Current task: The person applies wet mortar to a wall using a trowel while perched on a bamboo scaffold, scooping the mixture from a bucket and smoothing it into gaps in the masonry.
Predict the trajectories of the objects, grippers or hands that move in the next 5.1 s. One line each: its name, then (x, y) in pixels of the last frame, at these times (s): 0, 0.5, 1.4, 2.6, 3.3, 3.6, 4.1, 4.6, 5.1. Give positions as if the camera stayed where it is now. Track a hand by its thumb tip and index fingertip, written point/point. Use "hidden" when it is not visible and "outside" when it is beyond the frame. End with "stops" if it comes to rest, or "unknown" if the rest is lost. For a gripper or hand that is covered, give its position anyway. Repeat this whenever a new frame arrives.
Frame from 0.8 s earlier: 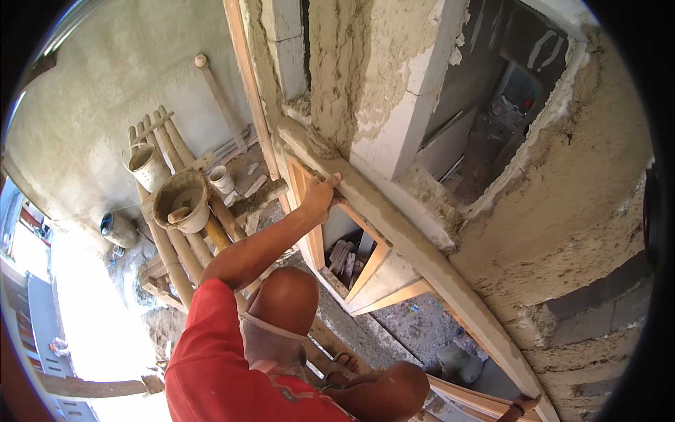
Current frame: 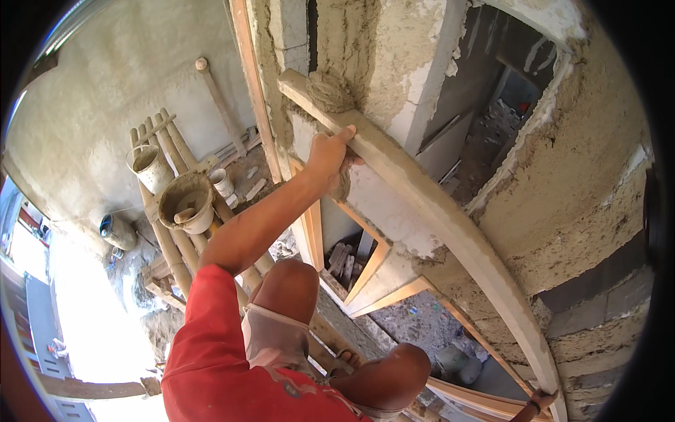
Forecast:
long wooden screed board: (443, 216) (460, 186) (331, 243) (277, 313) (342, 288) (361, 285) (433, 351) (465, 356) (467, 331)
left hand: (351, 128)/(359, 137) (353, 83)/(363, 92) (236, 182)/(244, 184) (159, 185)/(168, 188) (203, 119)/(210, 118) (216, 115)/(228, 118) (262, 162)/(270, 166) (283, 170)/(292, 176) (333, 198)/(339, 202)
right hand: (559, 391)/(557, 383) (562, 395)/(560, 387) (556, 411)/(560, 400) outside/(507, 418) outside unknown

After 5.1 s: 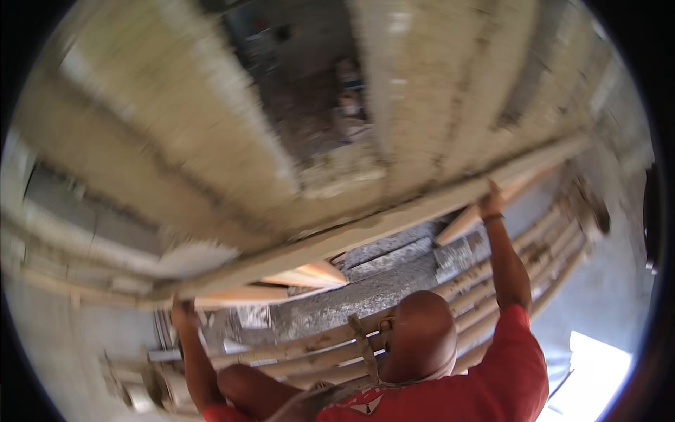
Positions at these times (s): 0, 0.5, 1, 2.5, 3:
long wooden screed board: (356, 232) (289, 252) (287, 248) (220, 244) (208, 236)
left hand: (183, 281)/(191, 276) (193, 285)/(198, 283) (203, 278)/(207, 276) (127, 275)/(134, 271) (104, 272)/(111, 268)
right hand: (504, 182)/(503, 174) (502, 170)/(492, 168) (502, 170)/(494, 168) (516, 156)/(518, 154) (537, 128)/(530, 131)

